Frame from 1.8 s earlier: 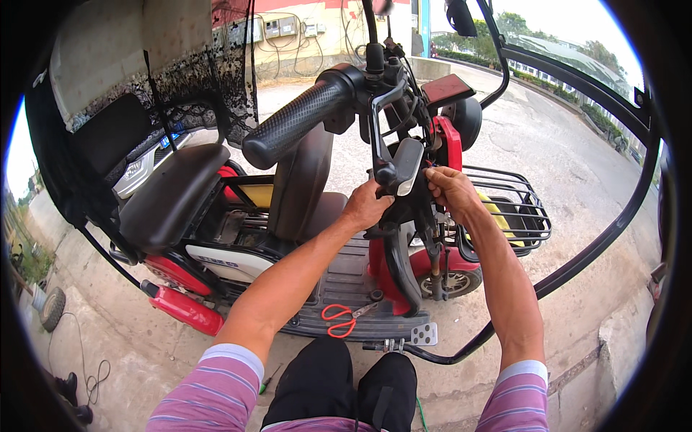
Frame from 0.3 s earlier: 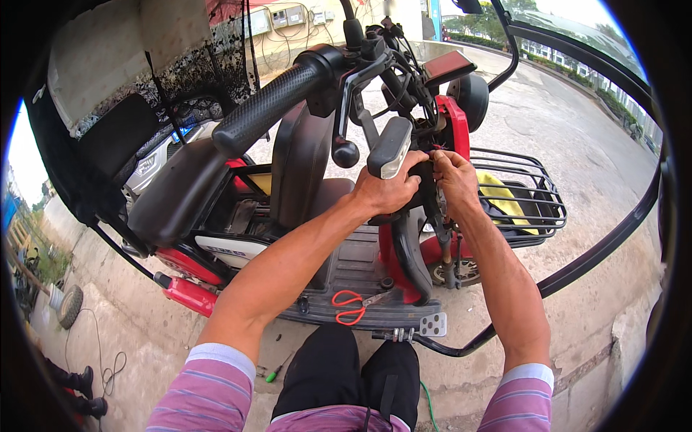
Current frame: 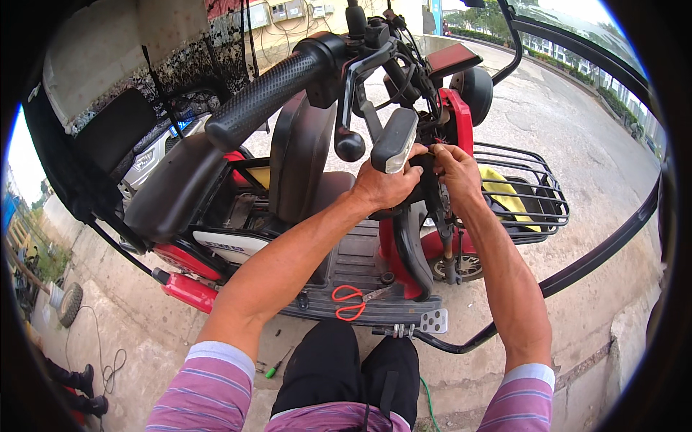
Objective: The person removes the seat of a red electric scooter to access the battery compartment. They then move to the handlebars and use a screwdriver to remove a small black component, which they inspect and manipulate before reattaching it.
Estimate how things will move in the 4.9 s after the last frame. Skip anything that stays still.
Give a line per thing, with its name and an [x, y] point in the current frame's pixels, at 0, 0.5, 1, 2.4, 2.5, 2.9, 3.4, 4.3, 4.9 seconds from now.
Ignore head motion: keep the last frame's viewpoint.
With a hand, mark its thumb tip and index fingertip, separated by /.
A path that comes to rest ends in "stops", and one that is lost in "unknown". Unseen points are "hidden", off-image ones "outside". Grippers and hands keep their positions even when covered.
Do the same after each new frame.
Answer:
roll of black electrical tape: [388, 278] [388, 278] [390, 278] [397, 210] [388, 227] [382, 281] [370, 293] stops
left hand: [417, 171]/[420, 150] [424, 176]/[424, 157] [391, 280]/[390, 276] [396, 227]/[393, 218] [392, 242]/[387, 232] [377, 290]/[375, 283] [416, 214]/[414, 205] [426, 145]/[423, 144] [426, 144]/[428, 151]
right hand: [435, 146]/[430, 152] [439, 145]/[435, 151] [436, 141]/[431, 146] [441, 149]/[432, 149] [450, 148]/[445, 146] [439, 143]/[441, 140] [444, 154]/[441, 157] [437, 148]/[436, 148] [433, 148]/[429, 149]

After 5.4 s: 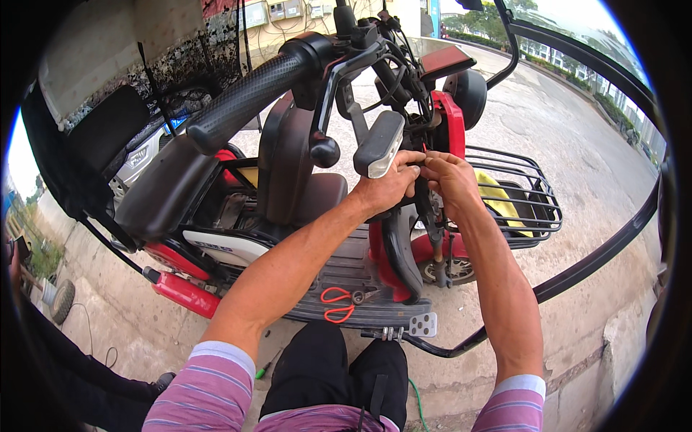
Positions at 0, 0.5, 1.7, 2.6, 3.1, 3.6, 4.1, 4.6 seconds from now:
thin yellow wire: [422, 162] [420, 157] [432, 152] [427, 148] stops
left hand: [417, 169]/[423, 160] [411, 164]/[420, 156] [424, 139]/[428, 134] [424, 144]/[427, 140] [424, 144]/[426, 141] [423, 142]/[424, 139] [424, 142]/[424, 139] [424, 147]/[426, 144]
right hand: [426, 158]/[423, 156] [427, 158]/[427, 159] [440, 151]/[439, 149] [429, 152]/[432, 146] [429, 150]/[431, 148] [429, 147]/[431, 143] [431, 146]/[431, 145] [432, 144]/[430, 149]

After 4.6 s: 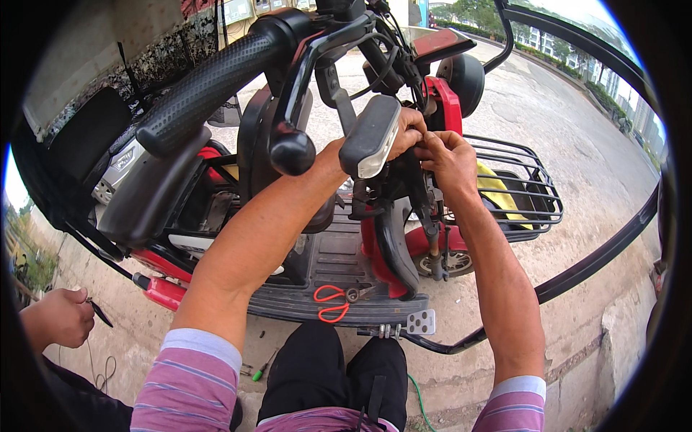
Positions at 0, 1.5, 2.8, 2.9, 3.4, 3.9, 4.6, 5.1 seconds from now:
right hand: [426, 133]/[424, 139] [437, 142]/[442, 136] [426, 147]/[433, 144] [426, 147]/[432, 142] [424, 139]/[426, 145] [420, 144]/[425, 144] [420, 139]/[423, 136] [430, 130]/[423, 136]

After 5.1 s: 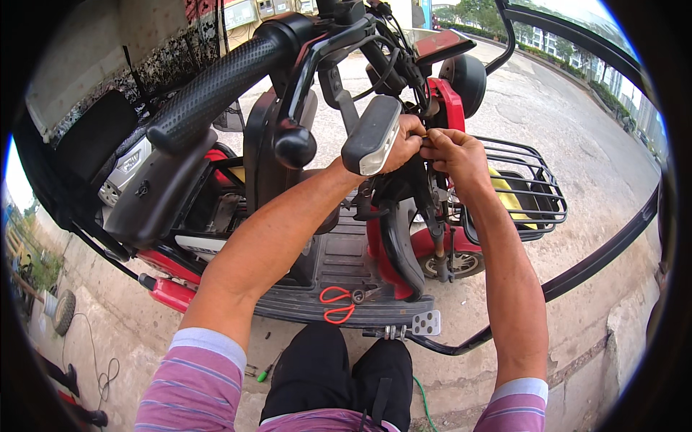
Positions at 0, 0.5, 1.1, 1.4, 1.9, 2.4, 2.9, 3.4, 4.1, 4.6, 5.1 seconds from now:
right hand: [434, 131]/[427, 136] [434, 141]/[436, 127] [434, 139]/[433, 155] [437, 137]/[429, 150] [430, 144]/[439, 140] [445, 137]/[443, 144] [430, 142]/[434, 141] [437, 139]/[444, 137] [432, 141]/[428, 147] [429, 148]/[428, 156] [426, 142]/[425, 145]

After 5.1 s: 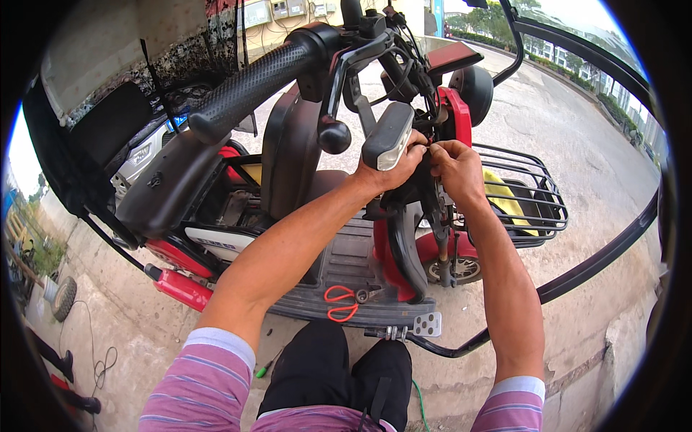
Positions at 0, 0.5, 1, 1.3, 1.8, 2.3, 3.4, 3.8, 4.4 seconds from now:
thin yellow wire: [428, 147] [428, 147] [426, 154] [425, 163] [417, 159] hidden hidden hidden hidden
left hand: [421, 149]/[421, 141] [419, 150]/[415, 145] [422, 160]/[421, 158] [420, 178]/[422, 172] [395, 177]/[394, 166] [358, 101]/[358, 93] [390, 197]/[382, 178] [392, 202]/[389, 188] [392, 199]/[390, 187]
right hand: [433, 148]/[432, 151] [433, 146]/[430, 153] [432, 151]/[425, 154] [427, 155]/[421, 159] [429, 150]/[419, 155] [441, 156]/[438, 162] [458, 160]/[450, 164] [459, 164]/[455, 169] [407, 172]/[410, 194]

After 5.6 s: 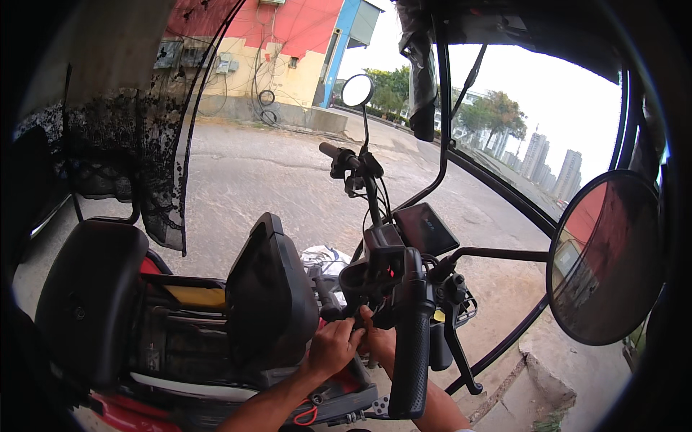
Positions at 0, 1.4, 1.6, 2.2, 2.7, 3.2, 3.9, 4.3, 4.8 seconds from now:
roll of black electrical tape: [323, 402] [323, 402] [319, 398] [371, 387] [403, 386] [400, 383] [397, 384] [411, 379] [414, 383]
left hand: [359, 333]/[354, 321] [305, 382]/[302, 378] [318, 402]/[313, 394] [360, 394]/[357, 388] [386, 396]/[385, 389] [383, 389]/[385, 384] [382, 391]/[385, 385] [387, 390]/[397, 376] [398, 384]/[391, 368]
right hand: [368, 309]/[363, 324] [400, 337]/[397, 334] [401, 340]/[395, 339] [393, 372]/[386, 368] [398, 376]/[393, 368] [399, 374]/[396, 369] [401, 377]/[402, 372] [401, 372]/[399, 374] [411, 368]/[399, 374]

